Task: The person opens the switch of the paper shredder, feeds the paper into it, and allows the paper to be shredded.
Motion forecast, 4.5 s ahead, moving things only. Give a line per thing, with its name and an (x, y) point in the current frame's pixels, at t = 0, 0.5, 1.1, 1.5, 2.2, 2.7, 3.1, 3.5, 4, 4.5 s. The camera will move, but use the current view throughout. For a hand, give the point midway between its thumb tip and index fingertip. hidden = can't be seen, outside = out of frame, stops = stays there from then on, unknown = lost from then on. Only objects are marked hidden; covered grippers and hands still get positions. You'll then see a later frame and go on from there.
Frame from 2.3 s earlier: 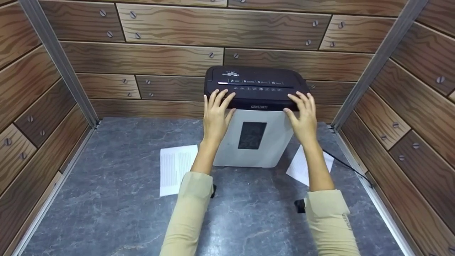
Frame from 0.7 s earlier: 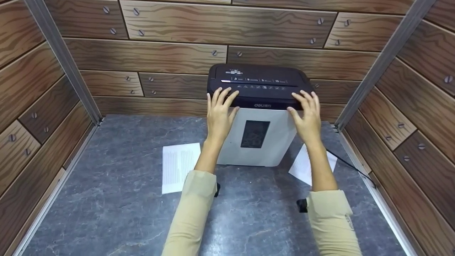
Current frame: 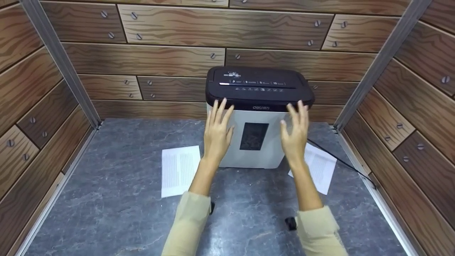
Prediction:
printed white paper sheet: (181, 171) (181, 170) (196, 184) (208, 197) (209, 195) (221, 188) (231, 167) (242, 163) (245, 163) (250, 155)
left hand: (239, 121) (208, 179) (216, 190) (193, 188) (198, 184) (210, 174) (215, 159) (226, 167) (228, 167) (231, 159)
right hand: (288, 118) (225, 176) (225, 198) (235, 203) (234, 199) (238, 174) (253, 163) (267, 159) (274, 163) (281, 157)

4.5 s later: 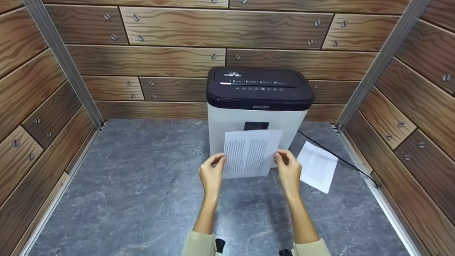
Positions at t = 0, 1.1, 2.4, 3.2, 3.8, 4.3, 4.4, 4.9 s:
printed white paper sheet: (250, 154) (282, 110) (270, 86) (262, 90) (257, 79) stops
left hand: (231, 158) (246, 99) (242, 87) (241, 94) (242, 103) stops
right hand: (281, 156) (315, 101) (297, 90) (295, 95) (292, 105) stops

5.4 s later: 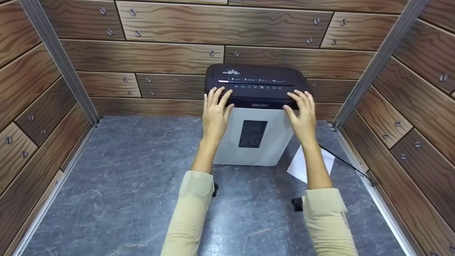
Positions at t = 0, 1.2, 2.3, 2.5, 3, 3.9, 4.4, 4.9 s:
printed white paper sheet: (304, 165) (304, 165) (304, 165) (304, 165) (304, 165) (302, 176) (278, 187) (276, 190)
left hand: (240, 102) (239, 103) (239, 102) (239, 103) (237, 114) (248, 189) (249, 187) (259, 191)

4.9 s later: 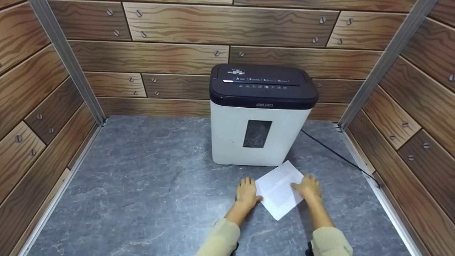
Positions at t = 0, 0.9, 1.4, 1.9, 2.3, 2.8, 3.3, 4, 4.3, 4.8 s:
printed white paper sheet: (281, 190) (281, 185) (280, 167) (269, 163) (265, 164) (265, 156) (268, 148) (294, 98) (290, 84) (283, 81)
left hand: (263, 191) (257, 186) (255, 175) (250, 161) (246, 162) (246, 158) (247, 150) (252, 100) (253, 85) (251, 83)
right hand: (302, 183) (310, 176) (301, 168) (294, 158) (292, 159) (293, 155) (299, 146) (318, 97) (317, 82) (308, 80)

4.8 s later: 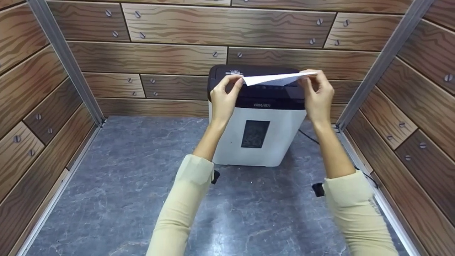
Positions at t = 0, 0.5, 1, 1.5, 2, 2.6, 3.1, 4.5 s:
printed white paper sheet: (276, 80) (267, 83) (266, 84) (263, 82) (263, 82) (263, 82) hidden hidden
left hand: (249, 83) (247, 87) (247, 90) (243, 102) unknown
right hand: (305, 80) (296, 88) (296, 91) (295, 102) stops

